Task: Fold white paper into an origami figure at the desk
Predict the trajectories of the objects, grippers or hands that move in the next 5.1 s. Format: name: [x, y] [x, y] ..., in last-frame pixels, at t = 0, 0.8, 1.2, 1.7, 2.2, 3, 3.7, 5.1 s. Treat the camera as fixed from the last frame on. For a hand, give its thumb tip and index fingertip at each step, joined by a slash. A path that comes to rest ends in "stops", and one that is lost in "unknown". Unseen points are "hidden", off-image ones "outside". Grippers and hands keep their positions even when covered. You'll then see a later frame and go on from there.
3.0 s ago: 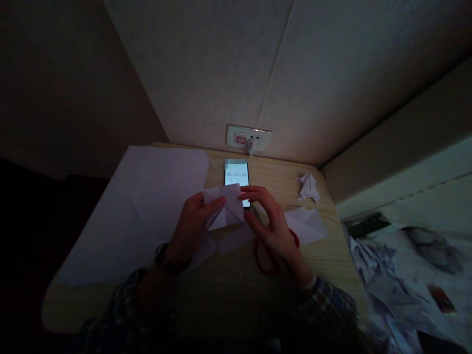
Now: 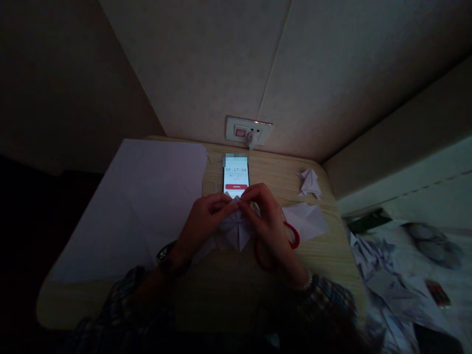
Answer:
left hand: [248, 206]/[238, 208] [244, 201]/[236, 209] [241, 201]/[234, 210] [239, 203]/[236, 209] [231, 201]/[229, 206] [233, 201]/[232, 205] [230, 200]/[229, 204] [236, 204]/[231, 204]
right hand: [240, 202]/[244, 203] [239, 203]/[242, 202] [239, 204]/[243, 205] [238, 203]/[244, 206] [235, 204]/[239, 207] [237, 202]/[242, 210] [232, 207]/[239, 215] [241, 200]/[245, 213]

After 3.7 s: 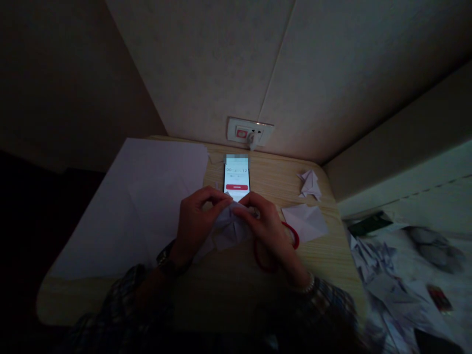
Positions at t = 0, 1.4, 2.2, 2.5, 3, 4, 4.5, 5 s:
left hand: [230, 200]/[229, 203] [237, 204]/[231, 204] [238, 199]/[230, 200] [236, 196]/[230, 199] [235, 198]/[229, 201] [244, 209]/[236, 201] [241, 206]/[234, 193] [243, 207]/[229, 186]
right hand: [233, 207]/[239, 215] [241, 200]/[245, 213] [240, 200]/[244, 215] [239, 201]/[243, 214] [240, 201]/[244, 215] [249, 197]/[254, 214] stops

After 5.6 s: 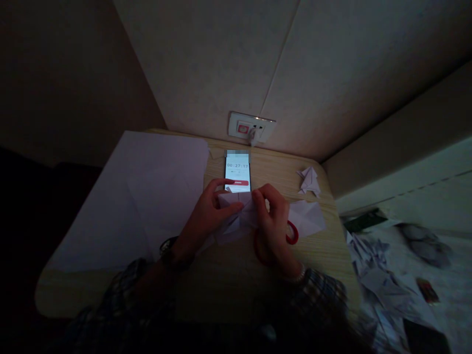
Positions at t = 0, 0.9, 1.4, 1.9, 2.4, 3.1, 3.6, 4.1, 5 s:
partly folded white origami paper: [237, 215] [233, 216] [231, 217] [235, 217] [231, 213] [227, 198] [230, 193] [239, 189] [242, 179]
left hand: [245, 204]/[233, 184] [245, 203]/[231, 181] [240, 198]/[227, 179] [243, 203]/[233, 180] [242, 208]/[237, 194] [236, 191]/[224, 183] [223, 188]/[218, 182] [230, 189]/[239, 186] [240, 198]/[244, 189]
right hand: [254, 190]/[256, 208] [250, 193]/[254, 211] [247, 195]/[250, 212] [249, 194]/[252, 211] [244, 194]/[248, 210] [240, 195]/[242, 206] [238, 197]/[237, 205] [239, 199]/[235, 194] [243, 199]/[231, 195]

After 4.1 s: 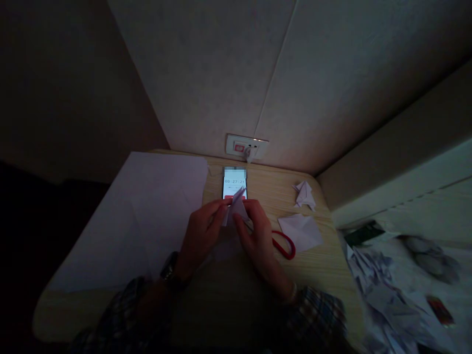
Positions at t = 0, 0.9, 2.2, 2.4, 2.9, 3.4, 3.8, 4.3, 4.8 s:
left hand: [227, 206]/[236, 202] [236, 215]/[240, 206] [232, 204]/[235, 204] [236, 206]/[238, 204] [230, 200]/[237, 198] [233, 204]/[234, 200] [232, 206]/[233, 201] [231, 202]/[234, 201] [229, 202]/[233, 204]
right hand: [236, 215]/[232, 211] [240, 216]/[228, 212] [235, 216]/[232, 216] [238, 215]/[234, 216] [240, 212]/[234, 214] [242, 216]/[233, 215] [245, 214]/[240, 220] [246, 216]/[243, 224] [245, 216]/[242, 224]

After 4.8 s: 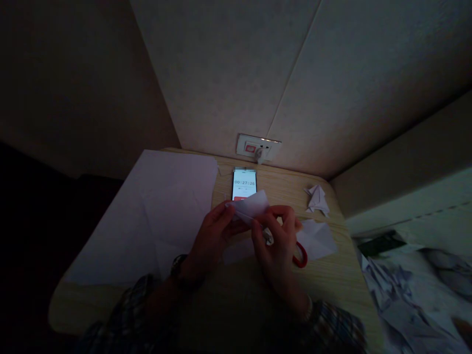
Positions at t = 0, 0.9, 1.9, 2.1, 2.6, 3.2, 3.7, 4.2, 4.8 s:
partly folded white origami paper: [249, 206] [249, 206] [253, 207] [255, 205] [255, 205] [247, 211] [247, 211] [243, 212] [241, 217]
left hand: [242, 205]/[245, 206] [247, 209]/[245, 209] [254, 222]/[245, 205] [255, 222]/[246, 216] [247, 219]/[242, 214] [245, 215]/[238, 210] [241, 210]/[233, 203] [236, 207]/[230, 201] [229, 201]/[225, 203]
right hand: [257, 219]/[253, 228] [258, 216]/[259, 223] [246, 215]/[247, 211] [248, 213]/[248, 210] [248, 213]/[246, 210] [239, 218]/[239, 211] [240, 218]/[240, 209] [236, 222]/[236, 215] [235, 222]/[234, 218]

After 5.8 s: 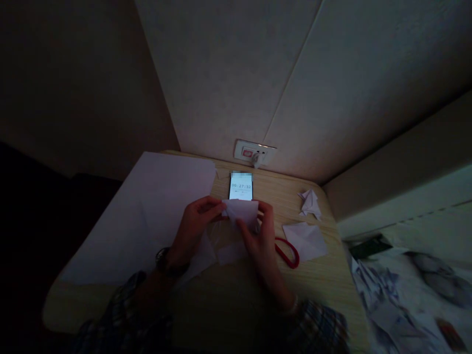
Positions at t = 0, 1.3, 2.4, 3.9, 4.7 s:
left hand: [231, 205]/[223, 209] [244, 213]/[241, 210] [241, 213]/[239, 216] [242, 217]/[234, 210] [237, 209]/[229, 210]
right hand: [240, 219]/[251, 205] [245, 216]/[238, 218] [244, 217]/[246, 218] [237, 220]/[238, 215] [233, 221]/[235, 219]

